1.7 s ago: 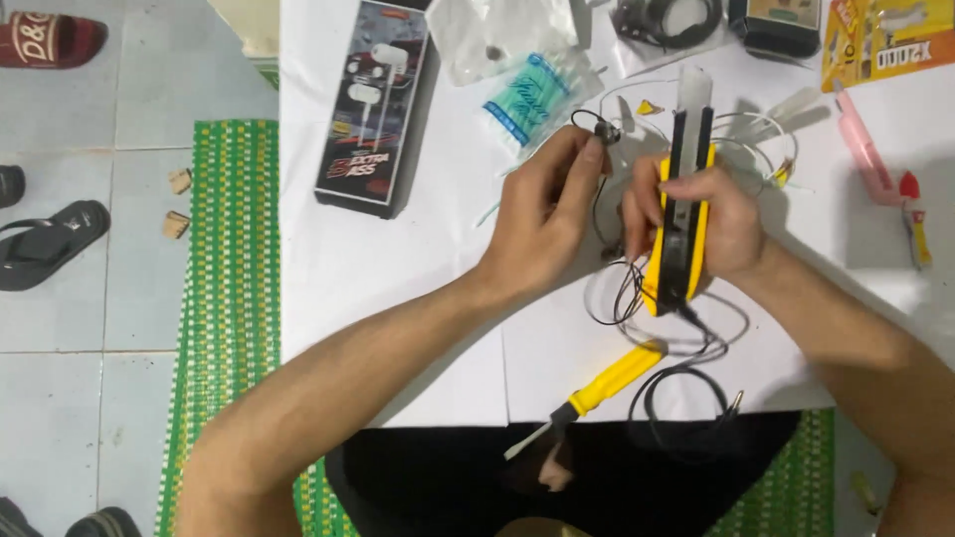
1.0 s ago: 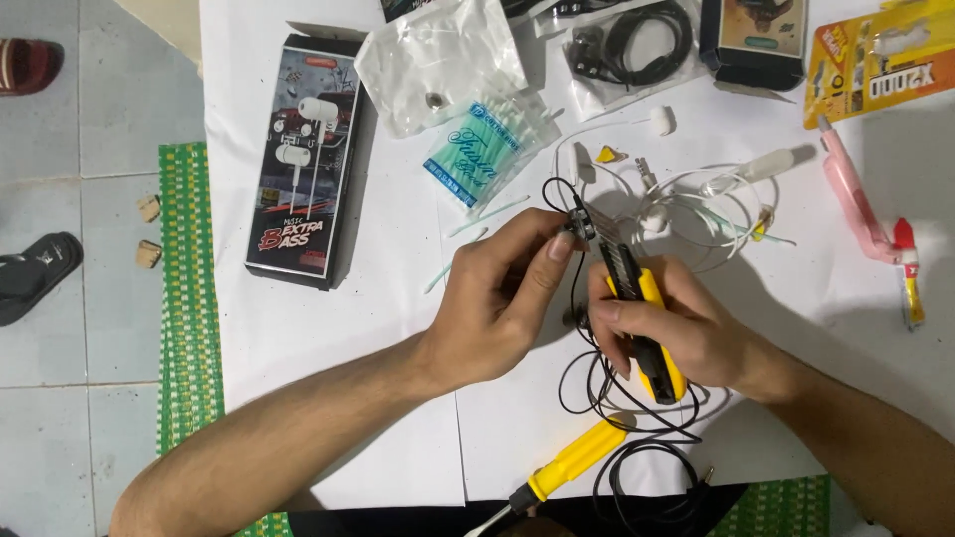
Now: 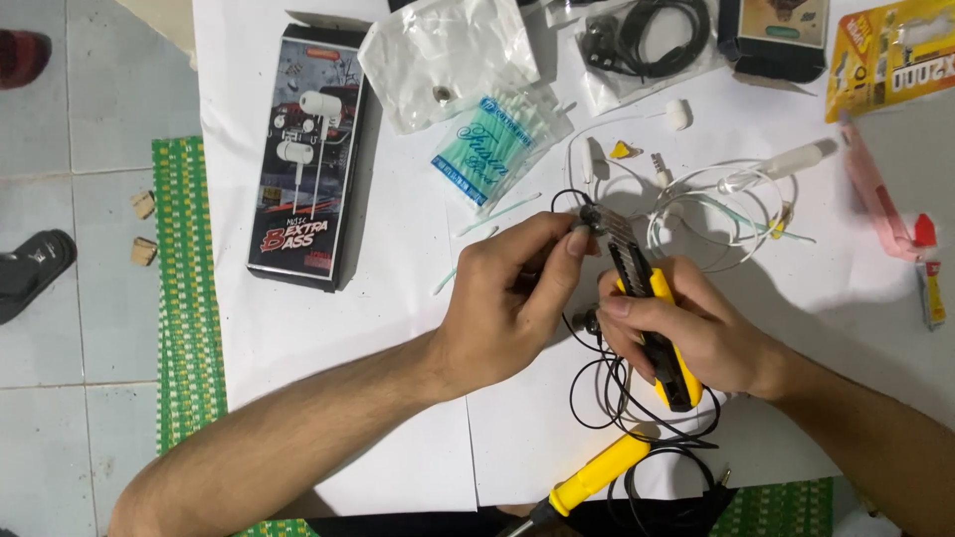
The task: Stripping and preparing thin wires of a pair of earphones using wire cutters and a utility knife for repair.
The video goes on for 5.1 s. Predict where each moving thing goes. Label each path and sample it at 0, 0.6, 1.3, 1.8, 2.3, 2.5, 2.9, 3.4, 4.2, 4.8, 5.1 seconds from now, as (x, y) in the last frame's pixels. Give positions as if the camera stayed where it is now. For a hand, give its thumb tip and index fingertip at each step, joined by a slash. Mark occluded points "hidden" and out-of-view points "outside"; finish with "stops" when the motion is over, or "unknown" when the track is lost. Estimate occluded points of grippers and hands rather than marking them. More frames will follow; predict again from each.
black wired earphones: (615, 364) (619, 369) (621, 381) (619, 377) (618, 380) (621, 375) (616, 377) (617, 377) (615, 386) (615, 395) (616, 395)
left hand: (573, 233)/(595, 248) (581, 230)/(587, 252) (564, 217)/(598, 256) (573, 226)/(586, 268) (588, 238)/(584, 276) (595, 238)/(594, 279) (571, 223)/(588, 263) (593, 241)/(586, 279) (568, 227)/(587, 273) (586, 249)/(578, 290) (580, 257)/(579, 298)
right hand: (616, 301)/(643, 356) (614, 298)/(651, 354) (608, 306)/(646, 356) (609, 307)/(653, 358) (605, 310)/(622, 341) (607, 304)/(657, 357) (607, 306)/(596, 321) (606, 311)/(658, 359) (606, 301)/(593, 308) (604, 317)/(657, 357) (603, 320)/(657, 362)

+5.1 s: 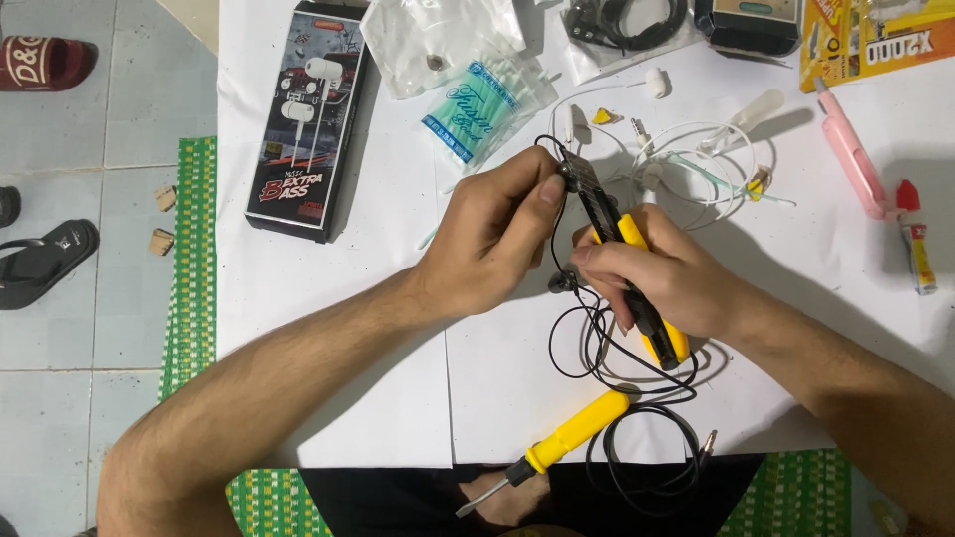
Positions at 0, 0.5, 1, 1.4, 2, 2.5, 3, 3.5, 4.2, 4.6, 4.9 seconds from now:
yellow and black utility knife: (624, 263) (630, 268) (635, 263) (632, 263) (634, 271) (639, 267) (644, 270) (639, 268) (656, 222) (645, 222) (643, 223)
left hand: (550, 179)/(555, 225) (554, 193)/(552, 223) (552, 207)/(551, 219) (547, 194)/(556, 206) (548, 211)/(546, 215) (549, 208)/(545, 213) (546, 204)/(542, 211) (547, 218)/(546, 207) (548, 225)/(562, 209) (543, 223)/(555, 215) (542, 223)/(549, 225)
right hand: (586, 259)/(639, 297) (589, 261)/(647, 303) (589, 262)/(646, 294) (594, 259)/(628, 284) (596, 277)/(652, 303) (596, 267)/(653, 292) (606, 269)/(657, 293) (606, 272)/(632, 292) (598, 231)/(586, 197) (582, 247)/(578, 205) (579, 248)/(575, 208)

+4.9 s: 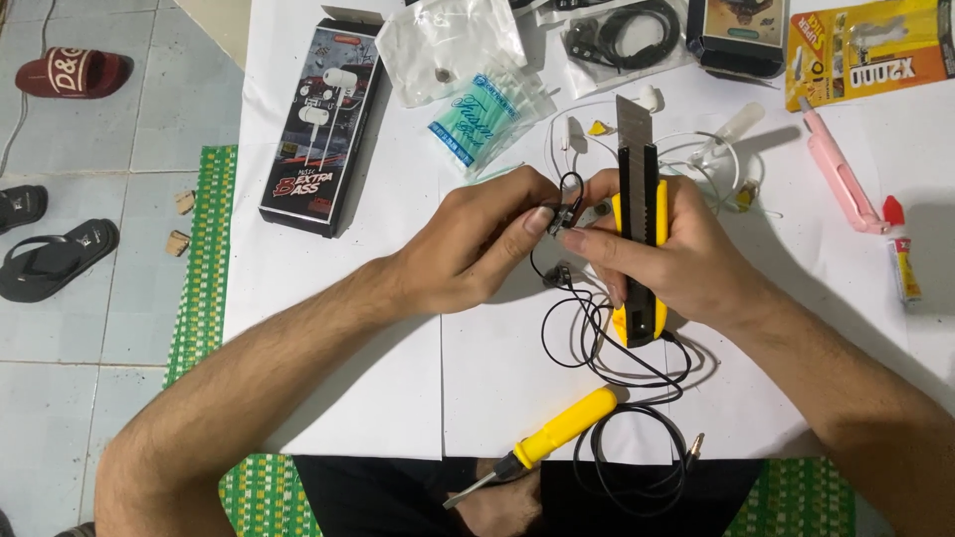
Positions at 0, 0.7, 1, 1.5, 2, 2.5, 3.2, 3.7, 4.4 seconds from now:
yellow and black utility knife: (639, 231) (641, 237) (655, 232) (638, 263) (623, 265) (628, 254) (632, 271) stops
left hand: (545, 219)/(552, 226) (549, 204)/(560, 204) (552, 209)/(560, 208) (548, 191)/(555, 193) (558, 201)/(562, 213) (551, 214)/(561, 213) (543, 193)/(560, 190) (541, 183)/(555, 194) (540, 173)/(556, 202)
right hand: (579, 252)/(576, 216) (591, 237)/(583, 230) (634, 224)/(600, 245) (611, 238)/(596, 270) (595, 238)/(589, 274) (597, 242)/(588, 265) (587, 258)/(592, 284) (588, 256)/(592, 291) (582, 253)/(594, 295)

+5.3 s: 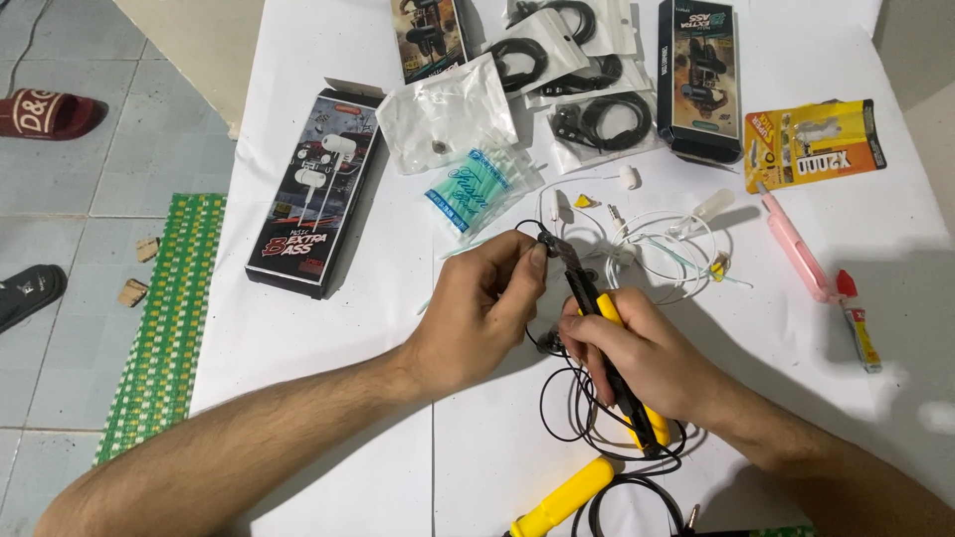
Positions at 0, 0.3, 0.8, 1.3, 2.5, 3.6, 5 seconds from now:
black wired earphones: (580, 376) (579, 375) (577, 378) (583, 379) (571, 391) stops
left hand: (532, 253)/(543, 291) (531, 252)/(544, 293) (537, 262)/(538, 293) (550, 280)/(548, 303) (522, 265)/(542, 304) (535, 266)/(536, 313) (529, 281)/(523, 303)
right hand: (566, 324)/(577, 365) (565, 323)/(574, 364) (567, 332)/(578, 374) (576, 334)/(585, 350) (560, 339)/(569, 379) (561, 338)/(572, 379) (558, 348)/(570, 387)

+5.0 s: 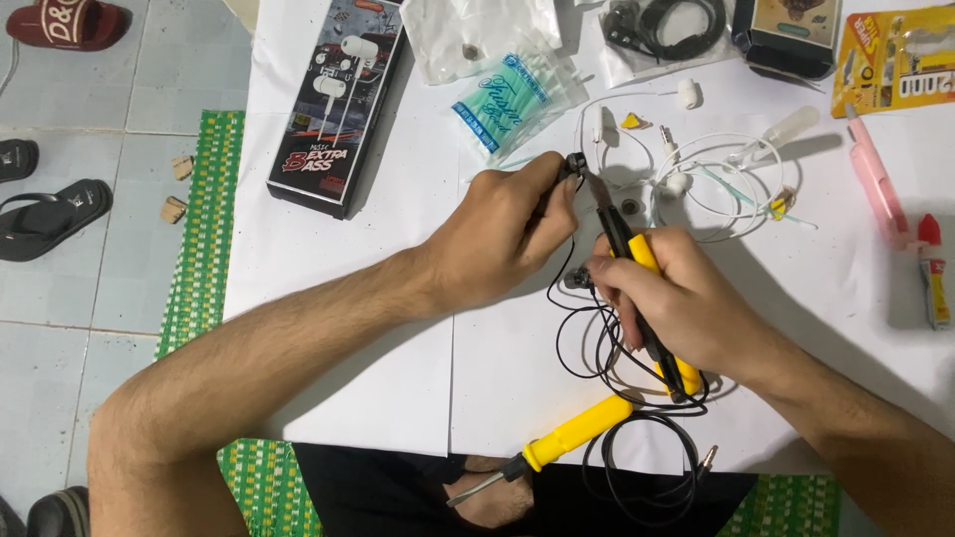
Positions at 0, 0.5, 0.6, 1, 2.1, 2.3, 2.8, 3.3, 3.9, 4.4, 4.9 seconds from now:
yellow and black utility knife: (643, 292) (641, 290) (641, 290) (642, 293) (644, 296) (646, 293) (693, 226) (715, 228) (710, 245) (686, 300) (675, 296)
black wired earphones: (600, 318) (598, 316) (597, 316) (597, 316) (596, 318) (598, 317) (606, 322) (615, 323) (611, 335) (605, 339) (602, 343)
left hand: (568, 189)/(560, 217) (579, 201)/(565, 220) (581, 203)/(567, 220) (581, 200)/(565, 217) (587, 210)/(566, 216) (582, 209)/(563, 215) (593, 236)/(592, 241) (609, 261)/(594, 212) (602, 270)/(629, 267) (591, 180)/(583, 244) (602, 171)/(585, 244)
right hand: (597, 269)/(607, 311) (598, 269)/(608, 312) (598, 270)/(609, 313) (599, 270)/(612, 315) (605, 272)/(620, 320) (605, 273)/(621, 321) (628, 224)/(614, 190) (638, 239)/(630, 211) (645, 244)/(629, 217) (656, 264)/(635, 274) (654, 262)/(633, 280)

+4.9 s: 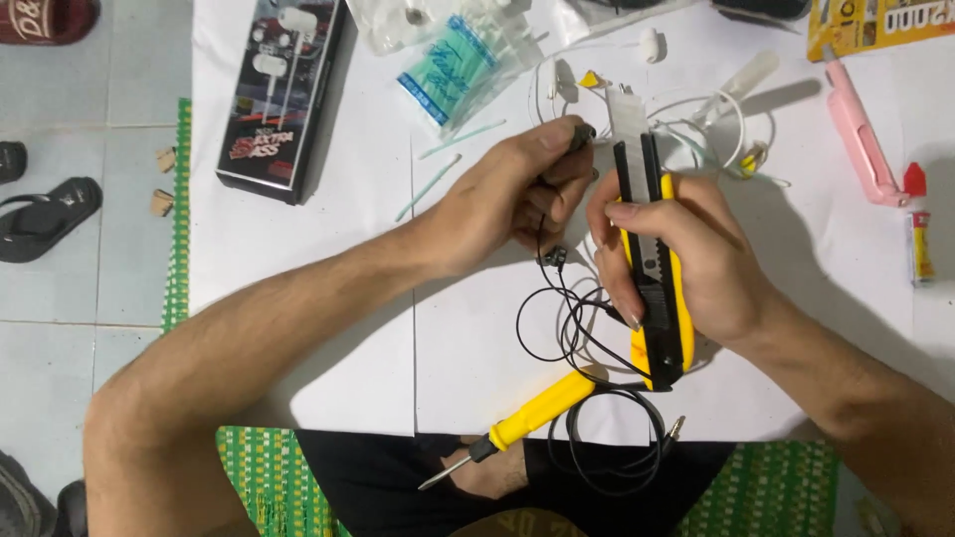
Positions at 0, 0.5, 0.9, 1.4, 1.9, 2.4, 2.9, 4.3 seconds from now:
yellow and black utility knife: (649, 251) (644, 262) (650, 270) (650, 267) (650, 270) (647, 276) (647, 276) (643, 242)
black wired earphones: (569, 304) (576, 295) (579, 297) (578, 296) (582, 296) (577, 300) (579, 301) (546, 323)
left hand: (553, 122)/(550, 202) (565, 133)/(573, 190) (572, 142)/(590, 185) (567, 134)/(586, 184) (572, 140)/(588, 183) (577, 156)/(595, 191) (576, 149)/(584, 198) (563, 132)/(578, 177)
right hand: (626, 215)/(605, 236) (612, 230)/(598, 251) (610, 238)/(597, 251) (612, 232)/(598, 244) (610, 234)/(590, 243) (605, 243)/(591, 264) (606, 240)/(599, 263) (603, 221)/(587, 232)

